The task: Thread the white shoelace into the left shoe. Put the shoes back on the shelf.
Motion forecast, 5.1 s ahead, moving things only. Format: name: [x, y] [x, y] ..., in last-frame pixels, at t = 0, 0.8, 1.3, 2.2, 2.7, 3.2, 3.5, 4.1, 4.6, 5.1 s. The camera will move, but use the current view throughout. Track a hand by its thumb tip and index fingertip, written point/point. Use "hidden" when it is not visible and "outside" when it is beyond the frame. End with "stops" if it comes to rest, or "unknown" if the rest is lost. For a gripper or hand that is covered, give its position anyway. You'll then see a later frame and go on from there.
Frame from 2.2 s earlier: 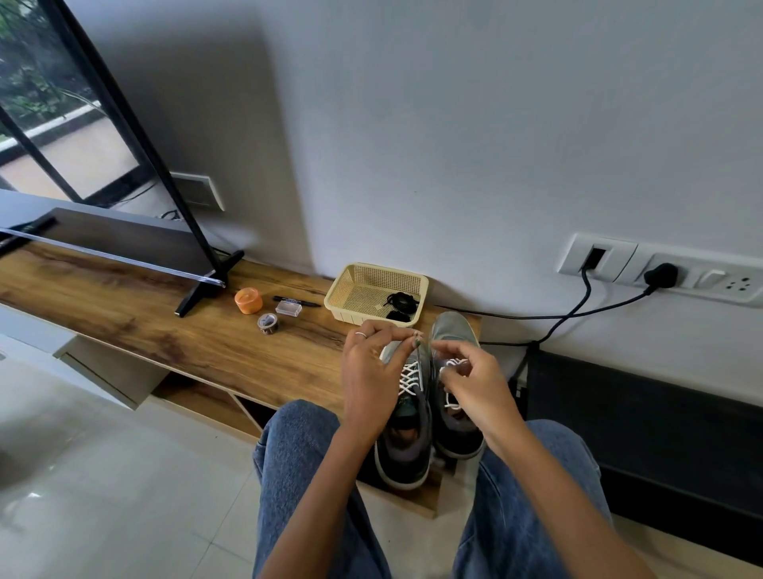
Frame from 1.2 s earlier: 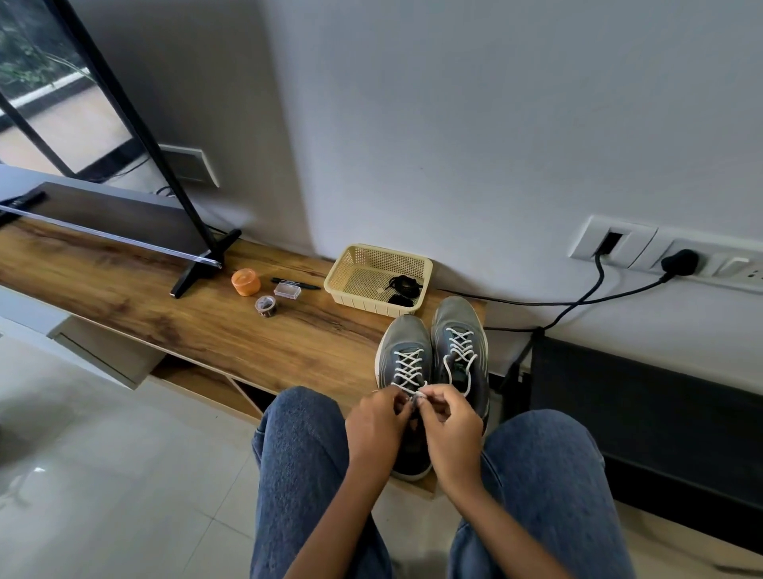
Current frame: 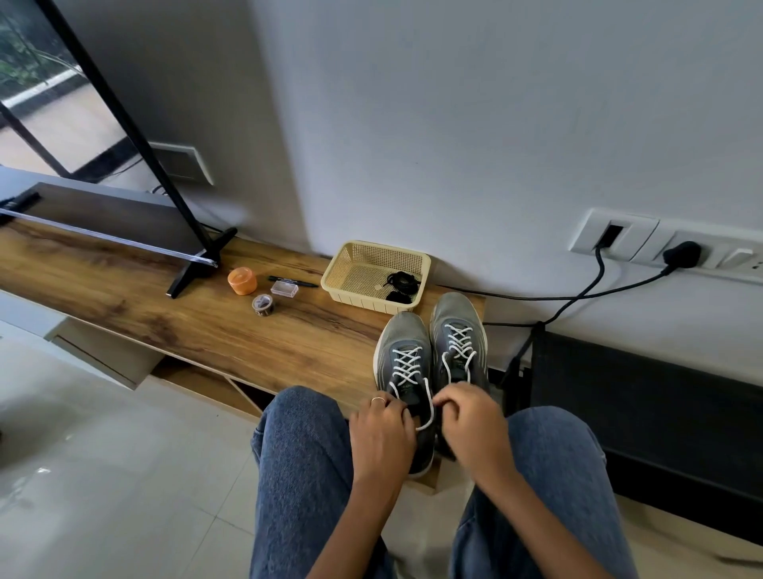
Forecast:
grey sneaker (left foot): [405, 384] [405, 385] [405, 385] [412, 383] [537, 346] [669, 398] [653, 408] [625, 388] [626, 384] [641, 387]
grey sneaker (right foot): [460, 355] [460, 355] [460, 355] [470, 363] [620, 337] outside [734, 438] [692, 410] [691, 401] [706, 405]
white shoelace: [408, 372] [407, 371] [406, 374] [409, 363] [522, 321] [670, 380] [662, 393] [633, 376] [635, 372] [650, 375]
left hand: [407, 425]/[406, 426] [396, 402]/[387, 398] [397, 413]/[389, 404] [416, 469]/[431, 445] [550, 427]/[553, 410] [673, 499]/[688, 484] [654, 519]/[671, 498] [636, 474]/[647, 455] [642, 468]/[651, 448] [656, 460]/[667, 443]
right hand: [453, 403]/[435, 407] [414, 409]/[410, 413] [431, 396]/[418, 393] [458, 428]/[456, 417] [580, 421]/[576, 400] [741, 494]/[717, 482] [719, 502]/[694, 496] [696, 507]/[676, 472] [689, 475]/[677, 460] [718, 493]/[702, 466]

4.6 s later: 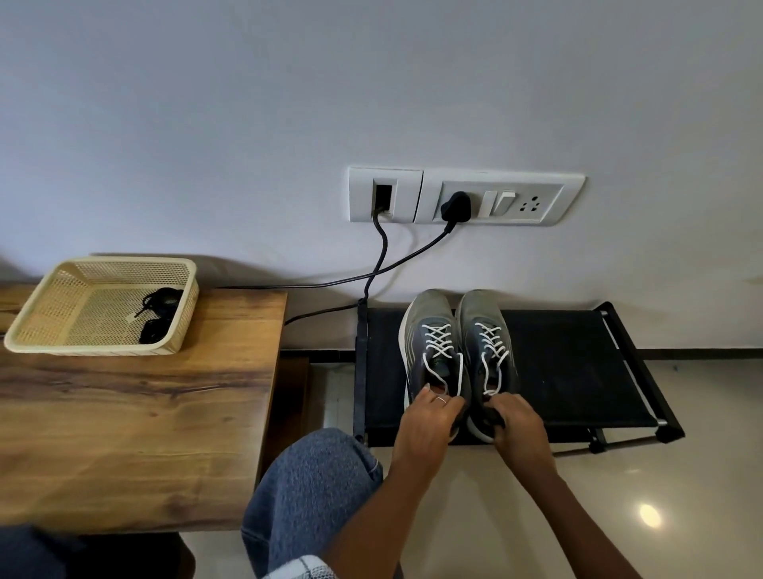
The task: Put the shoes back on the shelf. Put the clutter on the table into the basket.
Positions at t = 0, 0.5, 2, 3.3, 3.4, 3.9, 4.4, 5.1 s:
grey sneaker (left foot): [432, 361] [444, 359] [412, 401] hidden hidden hidden hidden hidden
grey sneaker (right foot): [489, 362] [502, 359] [474, 400] hidden hidden hidden hidden hidden
white shoelace: [439, 344] [451, 344] [418, 370] hidden hidden hidden hidden hidden
small round dark jar: outside outside outside outside outside outside [44, 334] [44, 335]
left hand: [458, 442]/[462, 420] [469, 429]/[475, 409] [222, 360]/[188, 304] outside outside outside [7, 355]/[18, 327] outside
right hand: [499, 430]/[488, 421] [523, 440]/[508, 419] [261, 377]/[251, 330] outside outside outside [68, 340]/[63, 320] outside

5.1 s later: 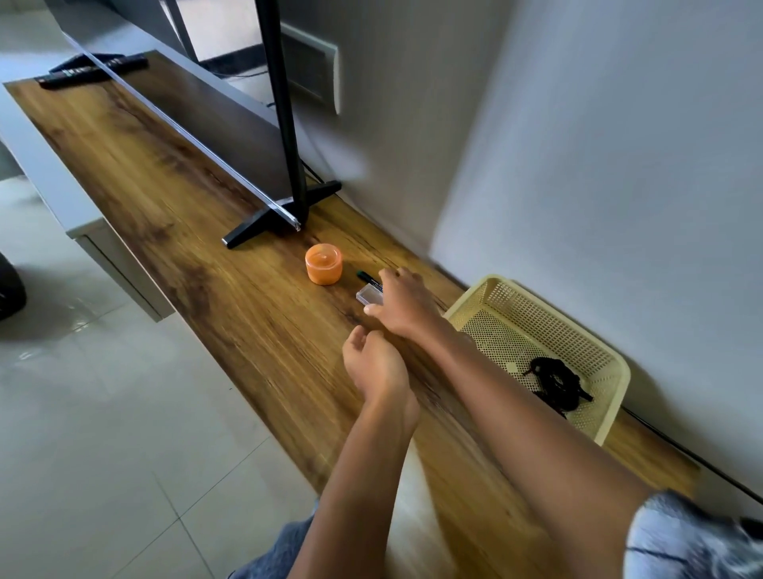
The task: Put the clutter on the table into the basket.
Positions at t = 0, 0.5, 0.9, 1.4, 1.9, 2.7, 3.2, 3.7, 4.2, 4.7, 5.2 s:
small clear plastic box: [370, 295] [371, 312] [370, 306] [483, 283] [477, 335] stops
black marker pen: [371, 281] [375, 295] [374, 296] [499, 283] [486, 329] [510, 324] [506, 321] [516, 328] stops
orange round container: [324, 264] [324, 264] [324, 264] [324, 264] [324, 264] [324, 264] [324, 264] [324, 264] [324, 264] [329, 270] [347, 298]
left hand: [375, 339]/[368, 327] [376, 335]/[372, 330] [372, 335]/[371, 332] [417, 335]/[389, 319] [446, 343]/[447, 340] [451, 344]/[462, 333] [453, 344]/[465, 334] [438, 340]/[417, 321] [334, 333]/[310, 322] [317, 330]/[301, 322] [332, 330]/[313, 319]
right hand: [368, 303]/[382, 278] [367, 327]/[383, 305] [376, 312]/[382, 313] [481, 293]/[485, 296] [482, 353]/[492, 322] [525, 329]/[525, 321] [535, 329]/[531, 337] [516, 294]/[511, 293] [344, 292]/[343, 257] [319, 300]/[316, 264] [344, 315]/[352, 299]

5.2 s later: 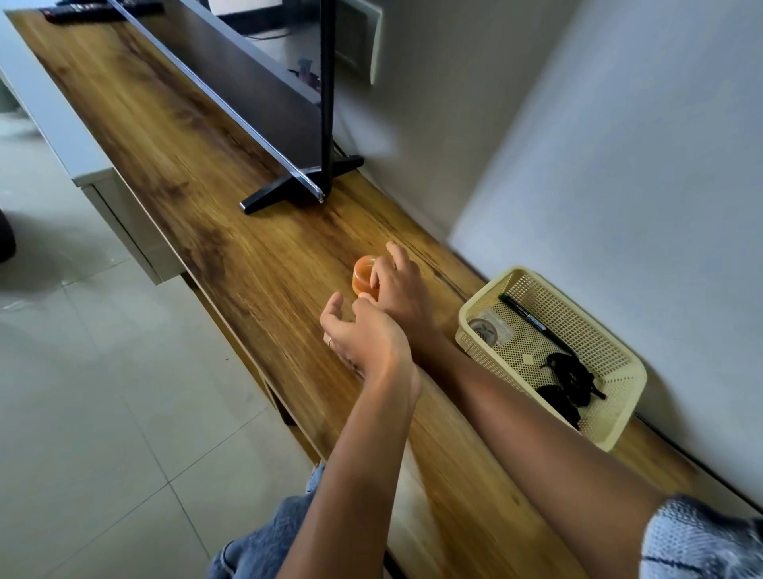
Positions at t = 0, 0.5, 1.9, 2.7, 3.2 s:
orange round container: [367, 276] [408, 257] [527, 360] stops
left hand: [357, 305]/[337, 293] [370, 301]/[355, 283] [489, 348]/[506, 306] [516, 350]/[492, 298] [530, 364]/[487, 301]
right hand: [365, 292]/[374, 278] [398, 275]/[421, 252] [521, 381]/[525, 332] [579, 381]/[543, 355] [578, 413]/[575, 377]

